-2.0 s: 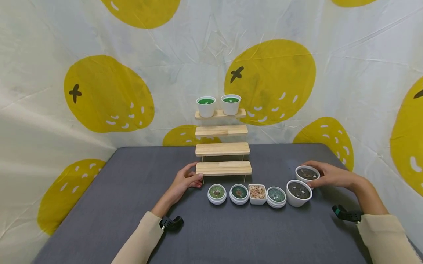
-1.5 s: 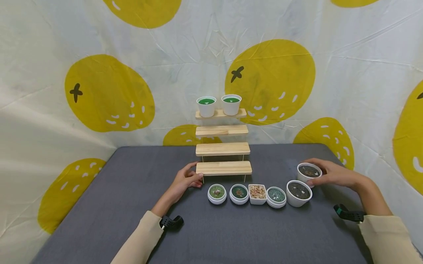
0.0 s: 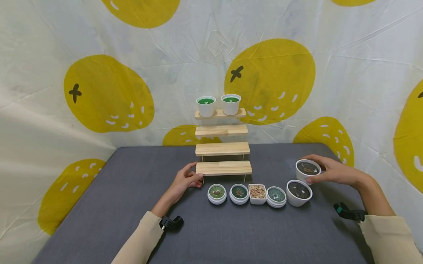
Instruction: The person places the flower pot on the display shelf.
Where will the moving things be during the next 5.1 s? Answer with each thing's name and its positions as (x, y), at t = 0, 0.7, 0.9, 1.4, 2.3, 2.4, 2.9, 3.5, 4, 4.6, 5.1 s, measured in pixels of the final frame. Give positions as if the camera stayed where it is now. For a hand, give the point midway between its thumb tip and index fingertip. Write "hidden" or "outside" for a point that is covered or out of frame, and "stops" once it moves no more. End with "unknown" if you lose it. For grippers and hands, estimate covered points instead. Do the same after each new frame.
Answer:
white tapered pot with brown-gray filling: (307, 171) (304, 172) (304, 172) (305, 171) (287, 147) (280, 143) (245, 123) (217, 123) (211, 125) stops
right hand: (309, 170) (307, 172) (307, 172) (306, 171) (287, 148) (279, 143) (247, 123) (221, 123) (215, 124) (215, 124) (219, 124)

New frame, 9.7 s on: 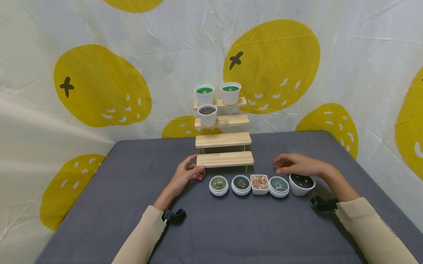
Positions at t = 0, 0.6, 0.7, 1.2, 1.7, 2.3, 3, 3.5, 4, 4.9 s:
white tapered pot with black filling: (302, 183) (302, 183) (302, 183) (302, 183) (302, 183) (302, 182) (299, 175) (296, 164) (288, 156) (258, 128)
right hand: (280, 169) (278, 169) (278, 169) (278, 169) (281, 171) (294, 179) (299, 176) (296, 164) (289, 153) (258, 127)

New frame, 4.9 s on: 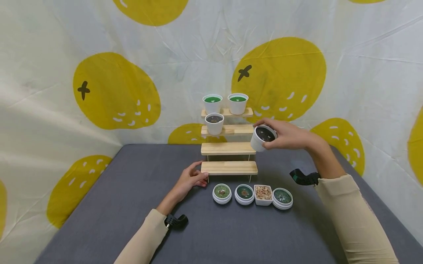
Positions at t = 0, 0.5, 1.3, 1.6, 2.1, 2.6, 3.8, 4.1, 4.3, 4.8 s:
white tapered pot with black filling: (264, 138) (252, 129) (242, 127) (236, 126) (232, 127) (234, 126) (241, 124) stops
right hand: (263, 136) (252, 127) (242, 124) (237, 125) (232, 126) (233, 124) (240, 121) (240, 122) (241, 122) (258, 140)

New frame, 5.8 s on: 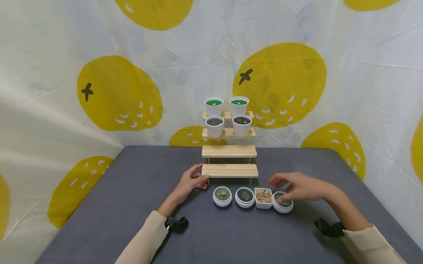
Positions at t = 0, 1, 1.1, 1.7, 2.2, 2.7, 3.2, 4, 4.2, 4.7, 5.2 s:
small round white pot with blue-green filling: (283, 202) (282, 201) (282, 202) (283, 201) (282, 199) (282, 199) (280, 199) (283, 202) (282, 200) (284, 197) (280, 174)
right hand: (277, 193) (280, 202) (280, 202) (278, 201) (277, 199) (276, 197) (272, 199) (278, 204) (280, 204) (282, 201) (276, 179)

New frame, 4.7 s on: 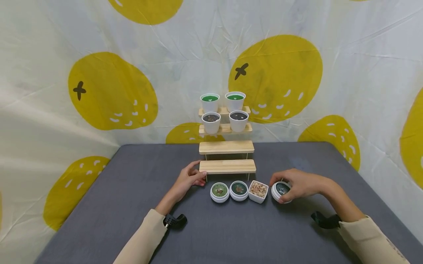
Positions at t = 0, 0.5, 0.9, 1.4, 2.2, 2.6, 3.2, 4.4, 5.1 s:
small round white pot with blue-green filling: (282, 192) (277, 170) (260, 146) (230, 139) (220, 147) (218, 148) (215, 146) stops
right hand: (279, 196) (273, 174) (257, 150) (230, 141) (220, 149) (219, 149) (216, 148) (214, 144) (218, 146)

